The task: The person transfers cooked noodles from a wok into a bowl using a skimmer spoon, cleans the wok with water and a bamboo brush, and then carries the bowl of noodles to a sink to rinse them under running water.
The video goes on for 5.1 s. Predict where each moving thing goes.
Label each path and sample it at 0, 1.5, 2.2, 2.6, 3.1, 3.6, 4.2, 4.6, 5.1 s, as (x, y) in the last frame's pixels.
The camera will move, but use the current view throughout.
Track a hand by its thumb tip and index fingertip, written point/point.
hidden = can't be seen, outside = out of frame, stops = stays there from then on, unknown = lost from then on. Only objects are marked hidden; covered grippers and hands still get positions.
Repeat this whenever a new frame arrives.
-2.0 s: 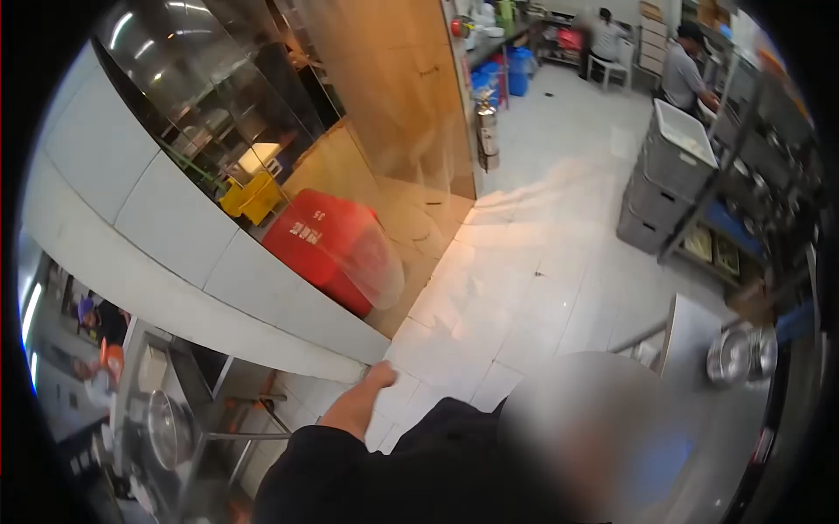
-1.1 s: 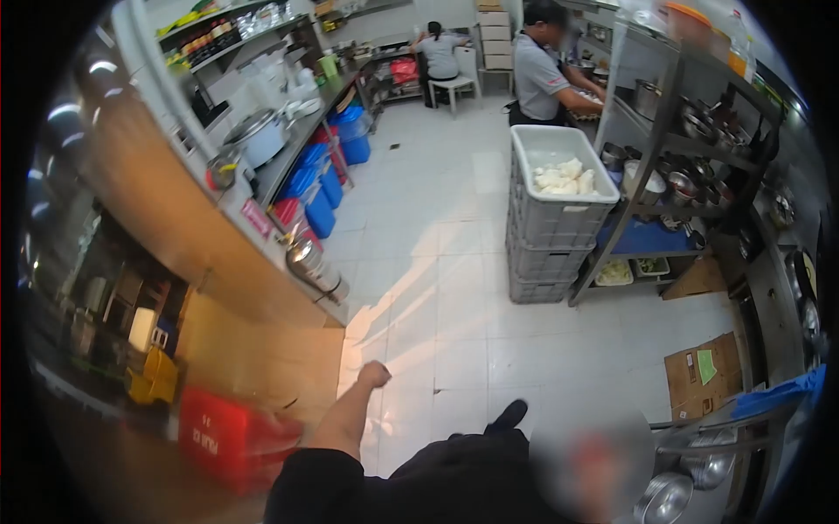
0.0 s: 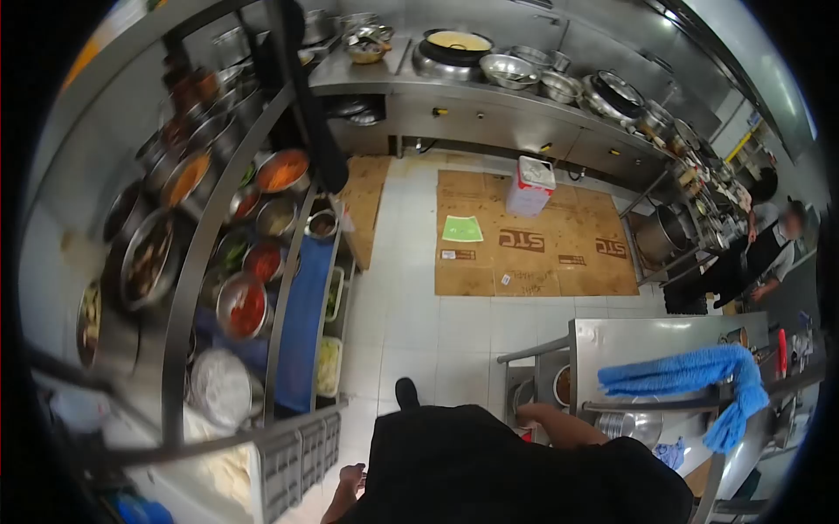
perforated metal skimmer: (514, 75) (514, 75) (510, 63) (492, 25) (479, 36) (480, 31) (475, 21) (468, 30) (453, 31)
left hand: (364, 461)/(362, 465) (420, 156)/(419, 161) (439, 158)/(441, 161) (448, 127)/(449, 131) (437, 162)/(438, 166) (416, 129)/(416, 137) (422, 150)/(425, 152) (419, 133)/(419, 135) (433, 152)/(435, 154)
right hand: (517, 423)/(517, 421) (540, 96)/(534, 101) (520, 67)/(520, 70) (511, 39)/(515, 36) (487, 43)/(488, 43) (490, 38)/(492, 38) (498, 28)/(498, 28) (488, 27)/(490, 25) (486, 22)/(473, 18)

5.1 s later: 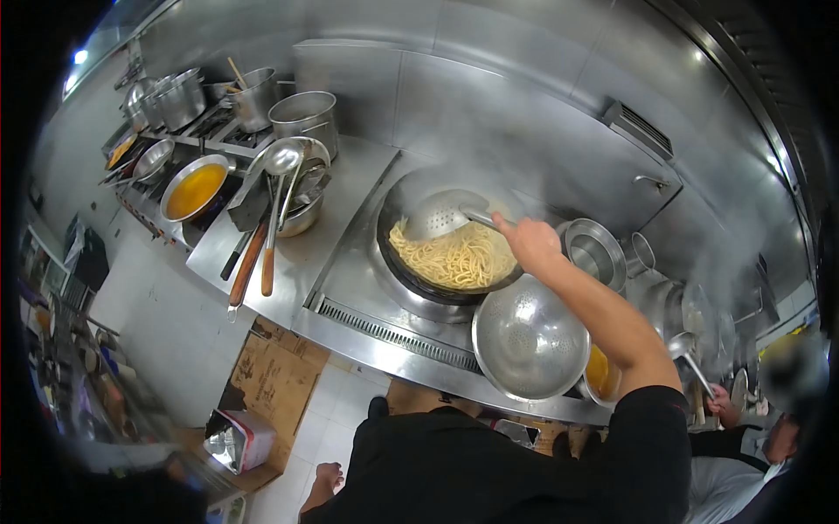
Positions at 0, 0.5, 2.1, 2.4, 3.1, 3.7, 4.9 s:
perforated metal skimmer: (446, 215) (522, 243) (495, 184) (508, 209) (516, 210) (519, 222) (460, 187)
batch of yellow noodles: (452, 252) (451, 234) (453, 234) (453, 237) (457, 234) (455, 236) (444, 237)
left hand: (339, 467)/(343, 468) (348, 418)/(350, 421) (327, 435)/(327, 433) (324, 463)/(326, 464) (327, 422)/(329, 423) (324, 416)/(324, 418) (315, 425)/(318, 427)
right hand: (525, 241)/(496, 215) (604, 297)/(585, 262) (529, 250)/(544, 241) (521, 259)/(526, 261) (508, 291)/(512, 298) (526, 298)/(530, 298) (481, 270)/(493, 266)

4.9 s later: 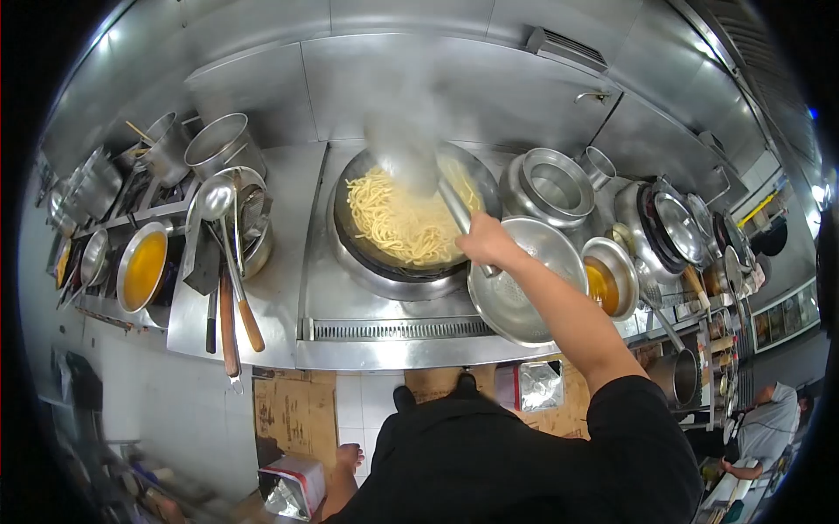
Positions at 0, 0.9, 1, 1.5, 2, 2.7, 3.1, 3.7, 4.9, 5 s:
perforated metal skimmer: (413, 162) (576, 251) (582, 268) (586, 284) (571, 278) (595, 272) (596, 241) (591, 227) (450, 184) (446, 190)
batch of yellow noodles: (409, 216) (428, 207) (428, 207) (428, 207) (428, 207) (428, 207) (428, 207) (428, 207) (403, 214) (399, 215)
left hand: (358, 445)/(362, 446) (410, 212)/(411, 210) (409, 213)/(409, 210) (407, 207)/(400, 204) (422, 215)/(416, 212) (473, 196)/(455, 190) (485, 356)/(473, 356) (471, 371)/(467, 369) (425, 462)/(408, 467) (425, 427)/(412, 428)
right hand: (466, 240)/(474, 231) (572, 357)/(573, 347) (575, 372)/(576, 362) (573, 384)/(576, 375) (566, 382)/(569, 372) (583, 368)/(584, 360) (589, 327)/(593, 324) (598, 324)/(598, 316) (471, 234)/(475, 237) (460, 235)/(466, 236)

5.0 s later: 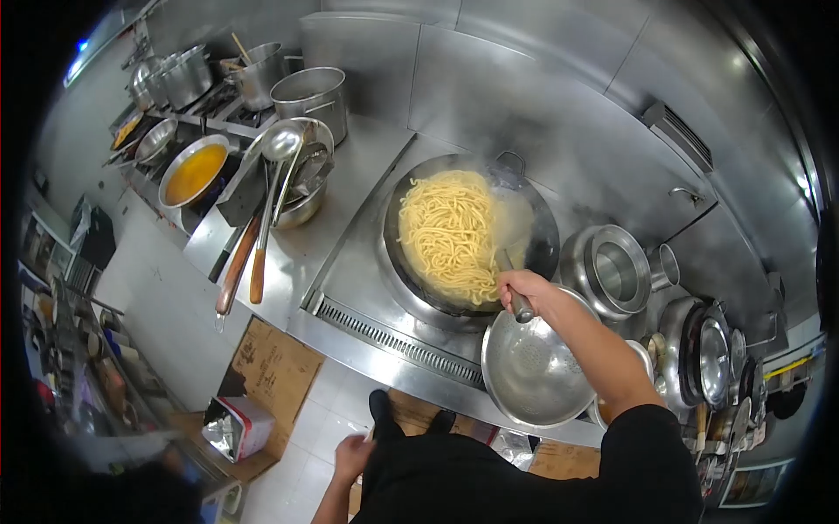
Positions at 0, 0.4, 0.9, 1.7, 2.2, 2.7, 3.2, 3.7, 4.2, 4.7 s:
perforated metal skimmer: (505, 233) (501, 246) (505, 257) (557, 291) (578, 358) (551, 373) (599, 346) (529, 244) (439, 204) (473, 258)
batch of yellow noodles: (450, 236) (448, 232) (474, 235) (505, 249) (527, 296) (507, 289) (507, 303) (507, 303) (507, 303) (517, 305)
left hand: (376, 446)/(365, 440) (503, 289)/(505, 301) (538, 327)/(527, 320) (582, 395)/(562, 374) (568, 464)/(556, 442) (360, 436)/(357, 424) (415, 444)/(420, 428) (470, 379)/(471, 357) (370, 270)/(367, 244) (419, 329)/(416, 321)
right hand: (499, 284)/(504, 289) (485, 276)/(490, 289) (502, 297)/(511, 306) (553, 357)/(548, 353) (557, 428)/(552, 423) (532, 427)/(533, 430) (549, 444)/(560, 441) (484, 367)/(484, 336) (544, 445)/(535, 438) (518, 453)/(513, 444)

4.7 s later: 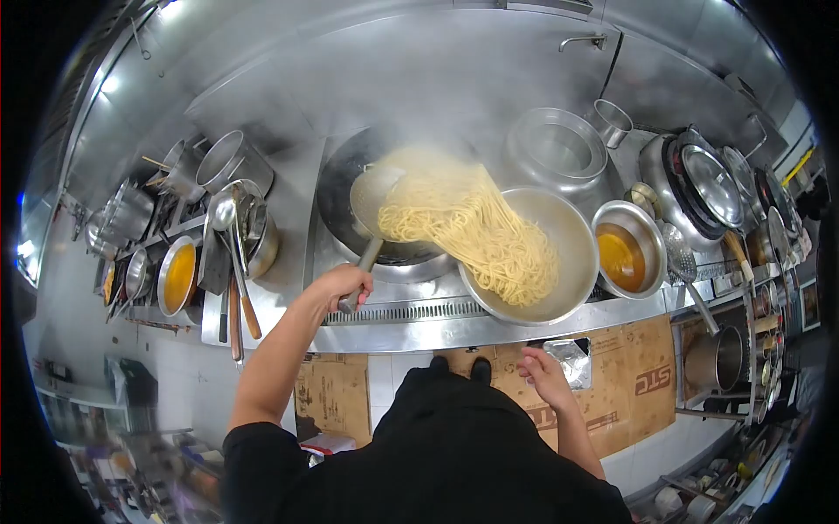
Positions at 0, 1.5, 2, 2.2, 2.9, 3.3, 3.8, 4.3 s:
perforated metal skimmer: (383, 207) (490, 186) (351, 142) (361, 163) (402, 183) (419, 187) (491, 184) (349, 166)
batch of yellow noodles: (472, 225) (516, 253) (512, 252) (512, 252) (510, 249) (512, 249) (520, 257) (518, 258)
left hand: (370, 287)/(367, 282) (412, 278)/(405, 259) (326, 228)/(316, 215) (333, 234)/(328, 224) (368, 259)/(368, 252) (368, 264)/(370, 256) (398, 254)/(393, 233) (310, 236)/(307, 227)
right hand: (528, 359)/(523, 352) (524, 377)/(527, 367) (527, 384)/(532, 374) (526, 386)/(531, 377) (519, 385)/(526, 377) (520, 388)/(527, 379) (532, 391)/(539, 382) (531, 401)/(537, 395)

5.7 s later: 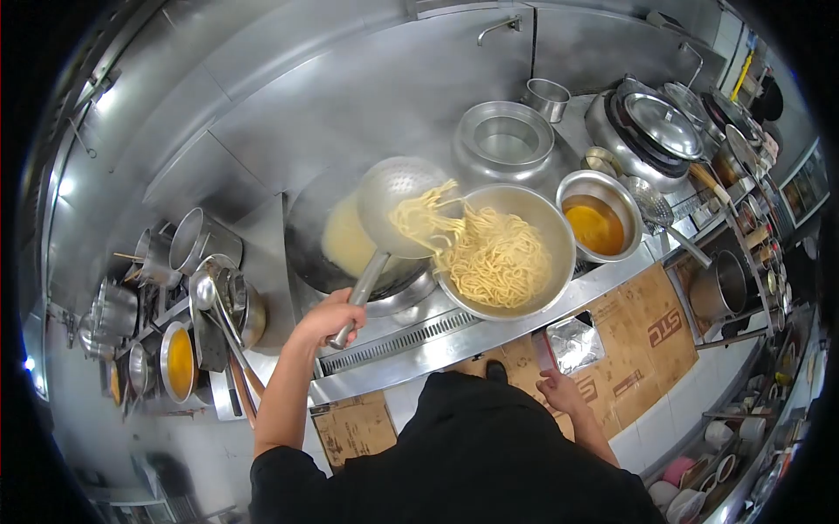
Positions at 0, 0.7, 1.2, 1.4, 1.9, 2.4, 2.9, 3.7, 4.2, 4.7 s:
perforated metal skimmer: (400, 216) (313, 205) (360, 206) (367, 213) (440, 198) (327, 194) (311, 228) (375, 236) (449, 197) (311, 192)
left hand: (364, 319)/(361, 309) (303, 282)/(294, 276) (346, 287)/(343, 282) (355, 294)/(351, 288) (384, 299)/(380, 286) (300, 279)/(291, 267) (292, 307)/(289, 302) (346, 323)/(344, 319) (378, 293)/(366, 275) (296, 270)/(288, 263)

